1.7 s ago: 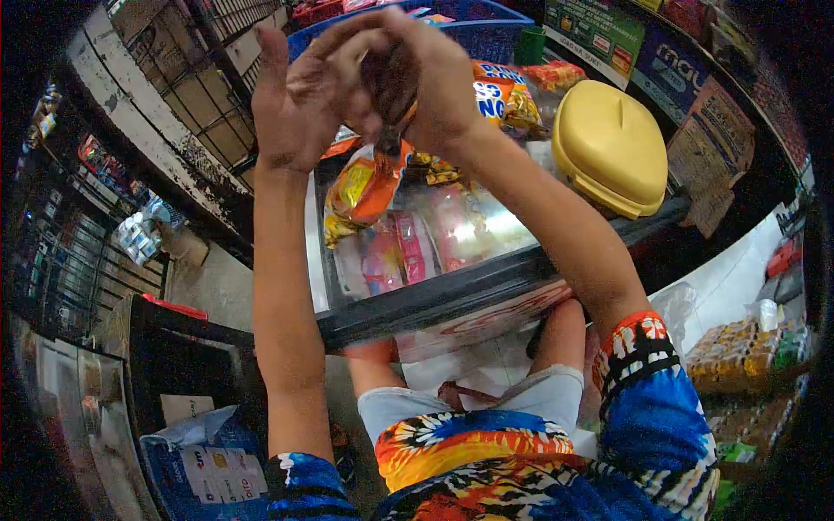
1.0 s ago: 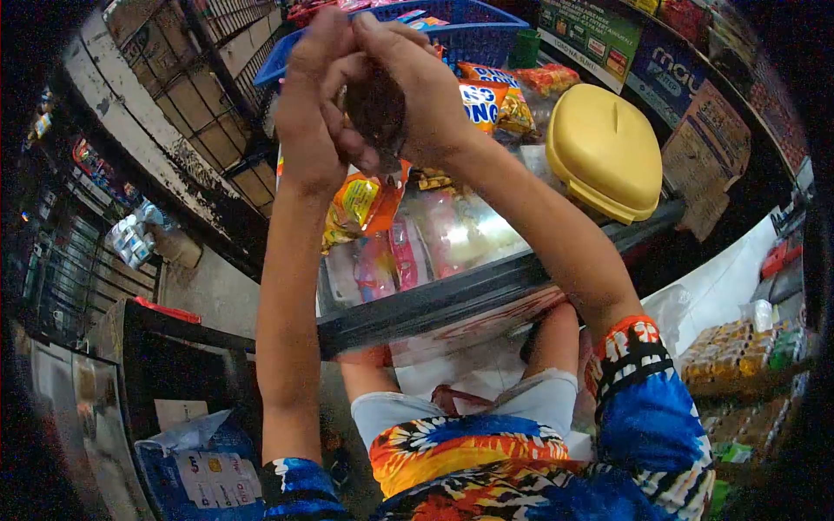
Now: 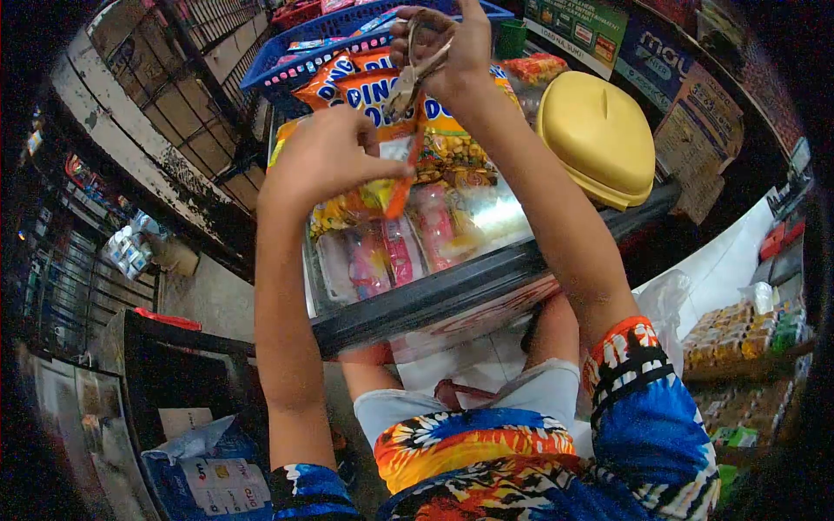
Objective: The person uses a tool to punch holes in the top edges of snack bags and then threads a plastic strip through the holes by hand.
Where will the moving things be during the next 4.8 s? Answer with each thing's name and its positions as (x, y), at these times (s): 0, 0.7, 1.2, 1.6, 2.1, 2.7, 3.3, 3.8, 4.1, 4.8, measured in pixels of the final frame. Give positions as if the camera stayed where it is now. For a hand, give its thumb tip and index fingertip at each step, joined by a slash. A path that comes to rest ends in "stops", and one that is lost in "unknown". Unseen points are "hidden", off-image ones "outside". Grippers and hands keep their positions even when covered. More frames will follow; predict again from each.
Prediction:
metal plier-style hole punch: (413, 68) (425, 68) (407, 62) (396, 69) (398, 74) (401, 76) (374, 103) (355, 135) (374, 111) (395, 81)
orange Ding Dong snack bag: (370, 189) (382, 172) (352, 149) (359, 151) (360, 156) (362, 157) (349, 183) (349, 202) (350, 188) (344, 173)
left hand: (399, 169)/(364, 157) (377, 147)/(370, 142) (345, 120)/(338, 113) (353, 127)/(348, 117) (360, 123)/(353, 115) (361, 126)/(351, 120) (324, 44)/(341, 42) (310, 15)/(378, 35) (318, 53)/(356, 63) (350, 145)/(339, 135)
right hand: outside/(413, 10) outside/(421, 15) outside outside/(401, 2) (454, 10)/(408, 12) (459, 9)/(415, 12) (401, 9)/(363, 38) (348, 26)/(317, 64) (381, 1)/(345, 57) outside/(397, 9)

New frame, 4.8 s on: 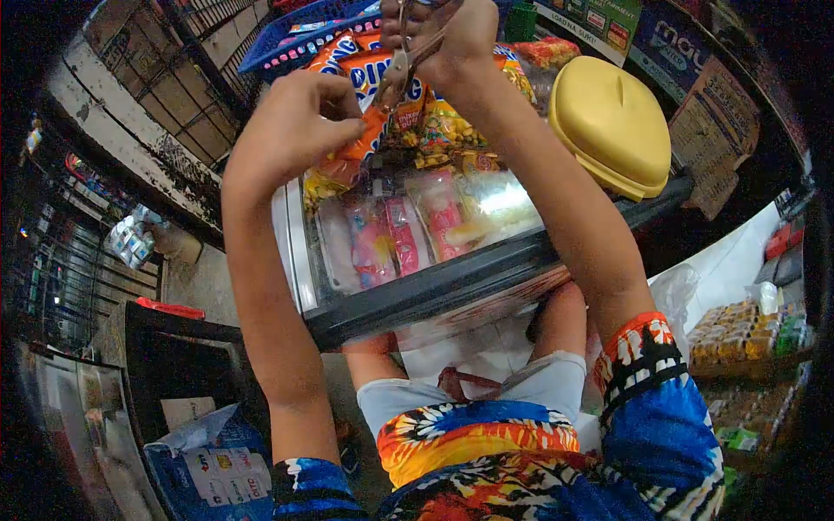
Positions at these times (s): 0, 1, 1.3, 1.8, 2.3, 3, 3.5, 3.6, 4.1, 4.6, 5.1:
metal plier-style hole punch: (401, 59) (395, 68) (400, 66) (401, 68) (402, 67) (400, 68) (379, 96) (355, 106) (357, 108) (412, 57) hidden
orange Ding Dong snack bag: (345, 156) (353, 156) (357, 154) (356, 158) (357, 158) (357, 155) (362, 172) (356, 187) (356, 190) (372, 167) (336, 139)
left hand: (352, 126)/(340, 115) (356, 129)/(351, 118) (358, 130)/(349, 117) (360, 132)/(355, 121) (358, 130)/(356, 120) (358, 127)/(355, 122) (296, 9)/(341, 7) (211, 21)/(325, 5) (236, 27)/(330, 41) (389, 152)/(360, 117) (333, 119)/(328, 112)
right hand: outside outside outside outside outside outside outside/(336, 25) (340, 9)/(297, 68) (327, 8)/(285, 76) outside (371, 61)/(356, 52)

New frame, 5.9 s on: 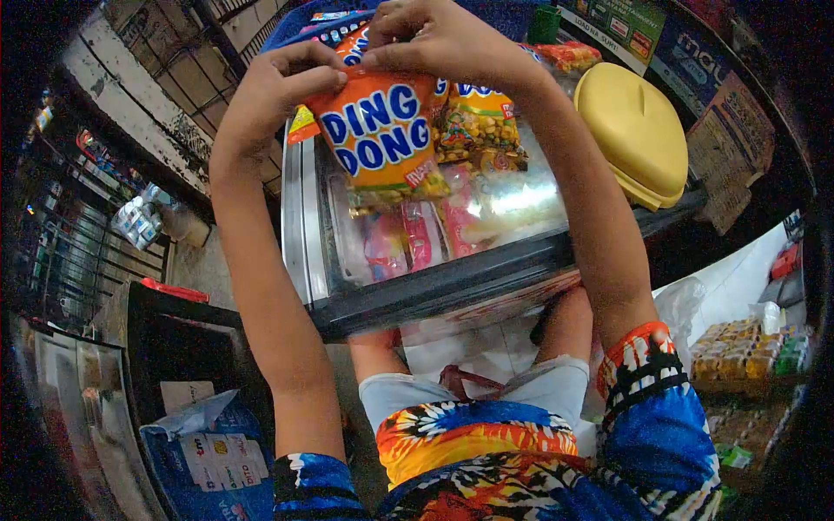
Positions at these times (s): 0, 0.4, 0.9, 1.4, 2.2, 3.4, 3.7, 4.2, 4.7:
orange Ding Dong snack bag: (380, 138) (394, 146) (392, 150) (396, 148) (396, 150) (399, 172) stops
left hand: (338, 78)/(341, 71) (363, 87)/(369, 74) (369, 88)/(369, 84) (345, 51)/(331, 53) (340, 48)/(319, 54) (365, 124)/(379, 101) stops
right hand: (373, 59)/(379, 61) (384, 71)/(393, 62) (382, 76)/(387, 64) (412, 74)/(423, 73) (412, 75)/(425, 76) (416, 107)/(422, 103) stops

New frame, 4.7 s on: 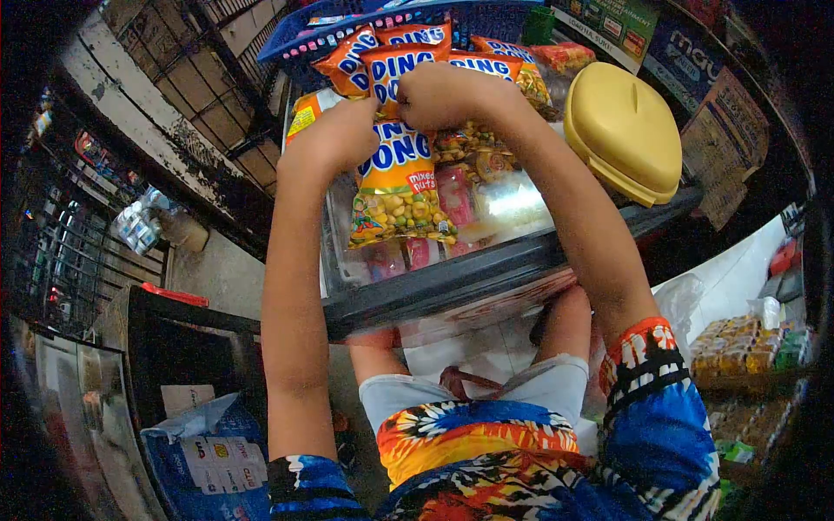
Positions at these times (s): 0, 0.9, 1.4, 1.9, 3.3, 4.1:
orange Ding Dong snack bag: (397, 177) (396, 178) (396, 180) (396, 180) (398, 187) (398, 205)
left hand: (365, 129)/(373, 108) (366, 130)/(373, 111) (364, 131)/(376, 108) (365, 132)/(378, 110) (369, 136)/(378, 124) (380, 140)/(379, 126)
right hand: (408, 112)/(418, 108) (407, 117)/(415, 111) (409, 120)/(414, 112) (409, 119)/(412, 112) (410, 129)/(410, 122) (404, 140)/(404, 134)

